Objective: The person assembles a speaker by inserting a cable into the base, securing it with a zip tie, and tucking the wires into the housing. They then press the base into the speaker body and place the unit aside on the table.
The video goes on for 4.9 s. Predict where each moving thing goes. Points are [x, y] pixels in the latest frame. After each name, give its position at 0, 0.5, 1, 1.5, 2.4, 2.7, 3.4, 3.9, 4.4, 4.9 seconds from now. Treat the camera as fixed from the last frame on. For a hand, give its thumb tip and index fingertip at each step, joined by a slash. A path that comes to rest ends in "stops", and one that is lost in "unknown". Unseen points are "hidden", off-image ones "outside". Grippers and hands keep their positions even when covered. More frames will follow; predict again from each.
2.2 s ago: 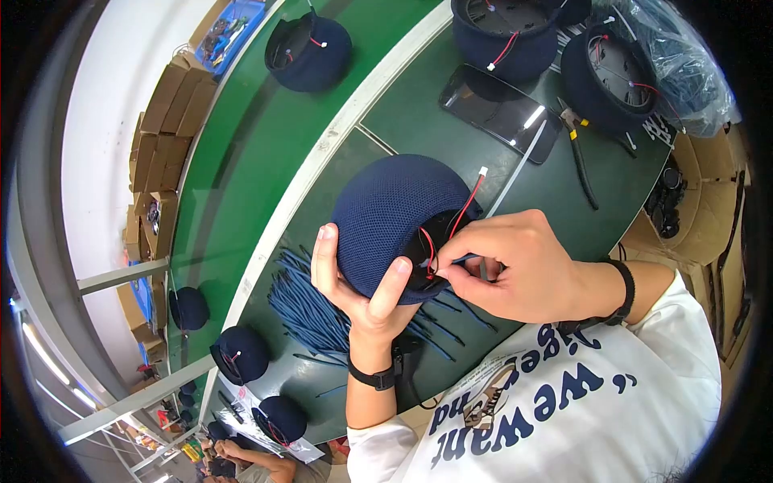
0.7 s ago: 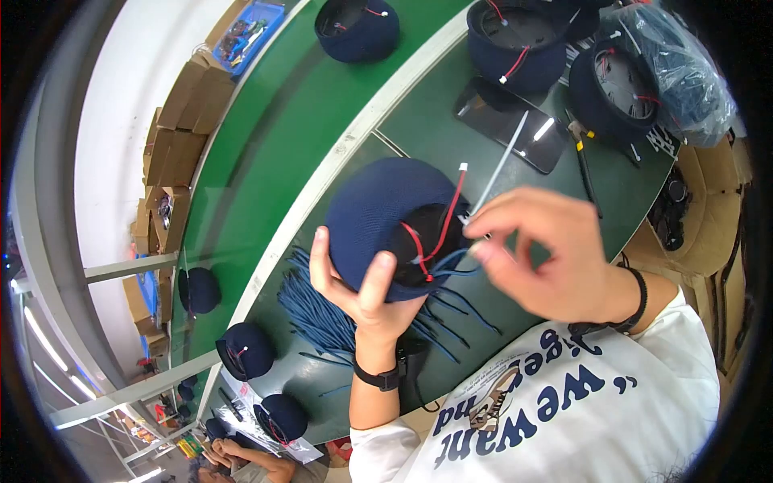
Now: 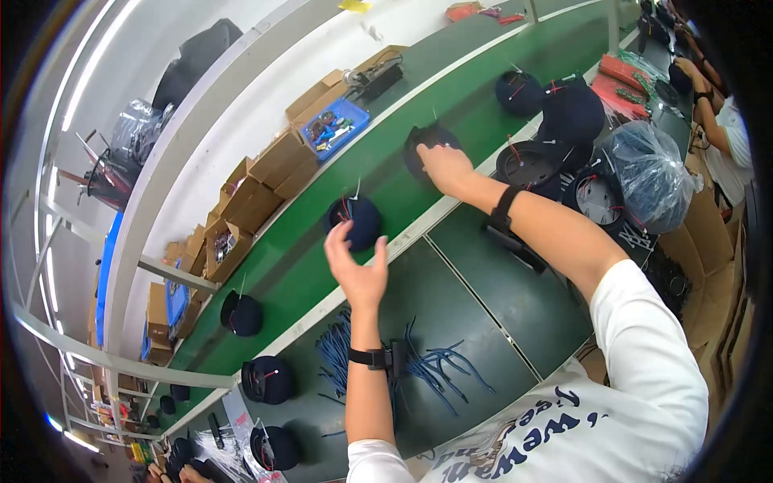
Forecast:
navy fabric-covered speaker: [354, 223] [422, 166] stops
navy fabric-covered speaker: [431, 153] [440, 288] [434, 259] [425, 269] [422, 271] [420, 272] [418, 275] [419, 289] [425, 289] [426, 290]
short blue cable: [425, 212] [400, 171] stops
white zip tie: hidden [466, 235] [467, 244] [478, 308] [454, 298] [450, 298] [456, 303] [453, 306] [461, 316] [467, 315]
left hand: [383, 241]/[349, 220] [439, 327]/[417, 262] [491, 282]/[483, 259] [465, 315]/[465, 305] [440, 316]/[436, 308] [439, 313]/[434, 303] [443, 310]/[442, 302] [440, 322]/[391, 257] [441, 329]/[408, 277] [444, 328]/[411, 290]
right hand: [432, 165]/[427, 155] [446, 346]/[453, 335] [470, 249]/[464, 236] [464, 278]/[455, 274] [466, 286]/[459, 284] [461, 293]/[456, 286] [470, 299]/[474, 294] [409, 280]/[407, 273] [451, 318]/[423, 251] [453, 315]/[420, 260]

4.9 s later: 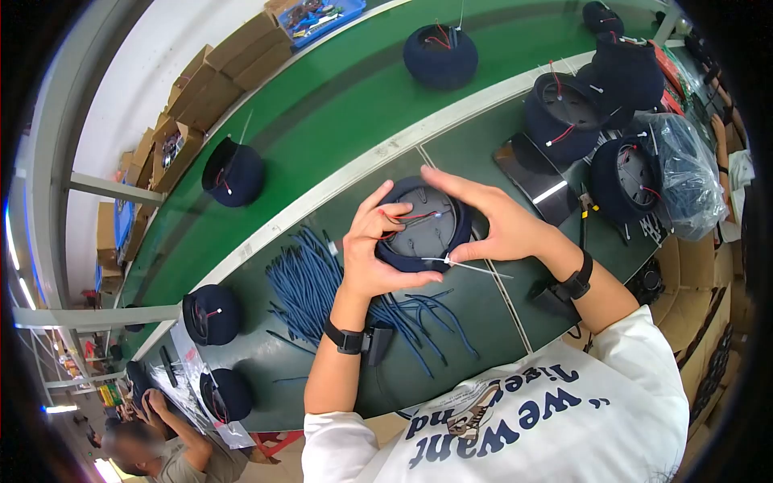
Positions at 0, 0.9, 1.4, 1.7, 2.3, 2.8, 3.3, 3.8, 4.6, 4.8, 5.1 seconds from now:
white zip tie: [471, 267] [471, 276] [465, 264] [471, 275] [471, 279] [479, 276] [484, 292] [484, 295] [458, 275] [460, 272] [463, 306]
left hand: [434, 274]/[400, 221] [393, 284]/[373, 280] [447, 260]/[452, 247] [410, 278]/[379, 275] [440, 270]/[401, 203] [451, 274]/[400, 187] [446, 285]/[394, 195] [441, 291]/[393, 194] [438, 278]/[441, 264] [437, 280]/[445, 269] [371, 284]/[357, 290]
right hand: [452, 264]/[422, 182] [493, 296]/[490, 260] [472, 278]/[478, 265] [524, 219]/[514, 229] [441, 216]/[431, 182] [444, 217]/[444, 207] [442, 209]/[420, 186] [458, 286]/[446, 185] [475, 282]/[480, 274] [474, 277]/[480, 270] [442, 205]/[464, 189]

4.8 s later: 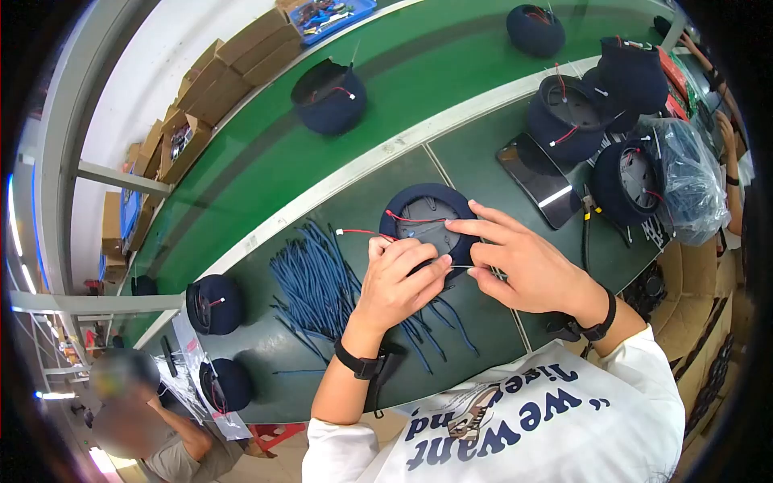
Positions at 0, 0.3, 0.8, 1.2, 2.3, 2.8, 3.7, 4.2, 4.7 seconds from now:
navy fabric-covered speaker: [428, 227] [420, 230] [420, 230] [420, 230] [420, 230] [420, 230] [462, 252] [435, 239] [429, 240]
short blue cable: hidden hidden [375, 274] [355, 270] [448, 224] [428, 229] [473, 260] [494, 275] [485, 276]
white zip tie: [461, 267] [463, 300] [463, 300] [463, 300] [463, 300] [463, 300] [505, 230] [524, 194] [519, 194]
left hand: [439, 275]/[447, 264] [374, 276]/[360, 281] [368, 280]/[361, 277] [357, 280]/[349, 280] [424, 229]/[425, 210] [422, 232]/[427, 211] [462, 300]/[463, 231] [449, 273]/[430, 250] [444, 273]/[431, 253]
right hand: [476, 272]/[481, 266] [445, 200]/[468, 185] [433, 199]/[446, 182] [429, 302]/[442, 298] [449, 230]/[439, 215] [444, 231]/[439, 219] [502, 285]/[500, 280] [469, 278]/[466, 270] [473, 281]/[471, 275]

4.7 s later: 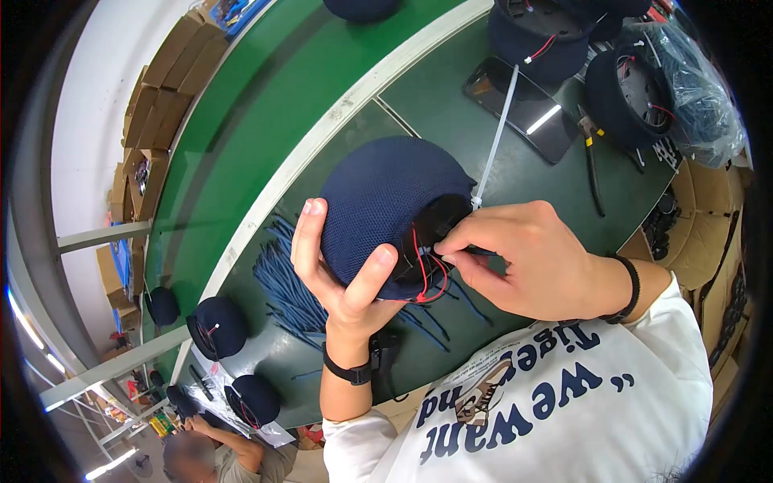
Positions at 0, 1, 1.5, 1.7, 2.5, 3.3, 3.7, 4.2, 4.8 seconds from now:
navy fabric-covered speaker: [396, 217] [387, 217] [375, 217] [381, 218] [370, 219] [367, 225] [311, 169] [278, 103] [307, 68]
navy fabric-covered speaker: [361, 7] [361, 7] [361, 7] [361, 7] [361, 7] [361, 7] [361, 7] outside [331, 69]
short blue cable: [473, 251] [467, 257] [457, 247] [464, 245] [438, 259] [468, 260] hidden hidden hidden
white zip tie: [498, 135] [494, 130] [470, 121] [481, 122] [469, 116] [469, 106] [334, 54] [267, 53] [267, 38]
left hand: [426, 251]/[390, 245] [426, 250]/[388, 249] [420, 254]/[358, 247] [422, 253]/[374, 250] [419, 254]/[353, 250] [410, 252]/[356, 279] [362, 202]/[242, 165] [300, 123]/[226, 116] [339, 198]/[257, 140]
right hand: [459, 259]/[455, 254] [459, 253]/[443, 244] [446, 256]/[437, 248] [443, 256]/[440, 246] [449, 264]/[435, 252] [445, 259]/[438, 254] [460, 9]/[469, 1] outside [386, 11]/[376, 1]

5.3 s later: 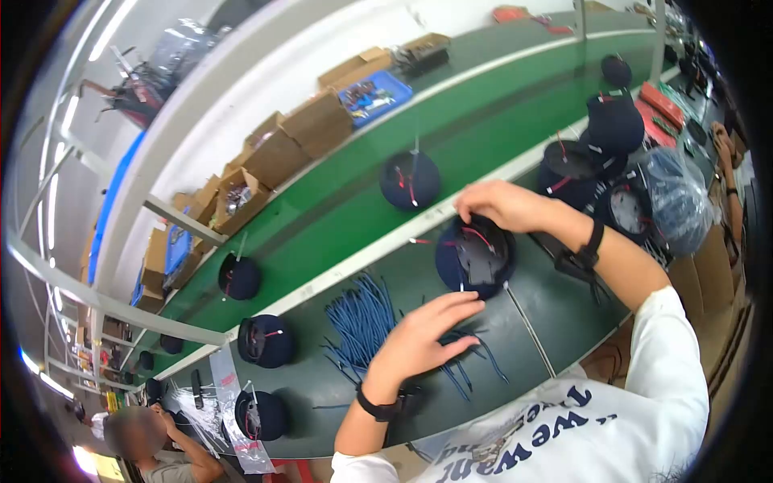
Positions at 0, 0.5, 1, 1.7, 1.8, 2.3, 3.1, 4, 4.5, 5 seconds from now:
white zip tie: hidden [476, 300] [476, 335] [492, 307] [493, 299] [483, 290] [483, 289] [496, 288] [508, 292] [506, 295]
left hand: [473, 337]/[476, 299] [469, 324]/[474, 308] [467, 328]/[475, 310] [477, 315]/[484, 301] [476, 305]/[481, 294] [469, 295]/[474, 285] [469, 295]/[473, 285] [477, 291]/[484, 281] [457, 310]/[425, 241] [466, 309]/[447, 230]
right hand: [479, 214]/[467, 216] [494, 295]/[489, 285] [499, 281]/[493, 276] [498, 278]/[493, 273] [499, 280]/[493, 275] [496, 285]/[492, 279] [496, 285]/[492, 278] [514, 282]/[516, 281] [501, 293]/[486, 220] [482, 306]/[470, 222]

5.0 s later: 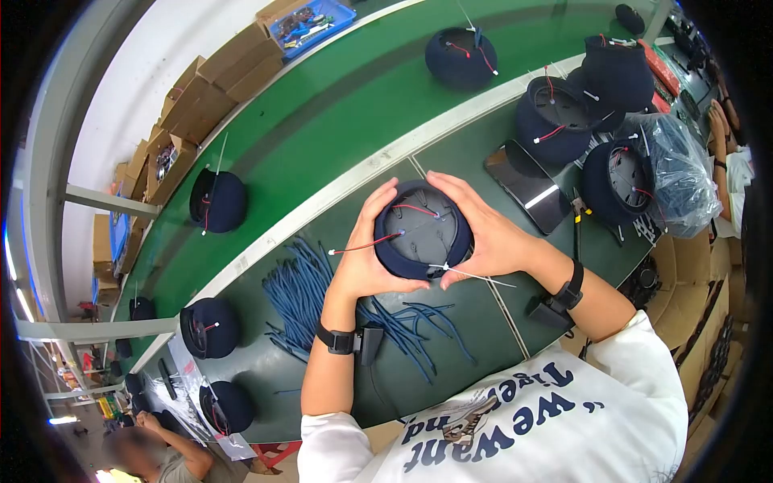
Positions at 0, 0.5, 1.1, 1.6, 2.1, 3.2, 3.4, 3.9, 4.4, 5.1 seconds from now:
navy fabric-covered speaker: [423, 229] [422, 232] [425, 233] [423, 235] [424, 239] [418, 247] [419, 246] [417, 242] [417, 229] [415, 224]
white zip tie: [476, 275] [472, 285] [468, 289] [463, 287] [476, 274] [468, 305] [475, 300] [450, 282] [469, 275] [471, 270]
left hand: [425, 285]/[396, 189] [427, 302]/[389, 183] [427, 291]/[402, 196] [436, 292]/[443, 277] [401, 280]/[393, 250] [396, 255]/[386, 213] [396, 263]/[388, 249] [425, 281]/[425, 277] [426, 280]/[392, 228] [452, 322]/[447, 310]
right hand: [445, 287]/[429, 180] [449, 285]/[434, 175] [451, 284]/[425, 197] [468, 303]/[473, 287] [503, 265]/[499, 258] [432, 229]/[445, 202] [451, 260]/[463, 228] [468, 296]/[472, 289] [492, 307]/[503, 293] [488, 326]/[489, 314]

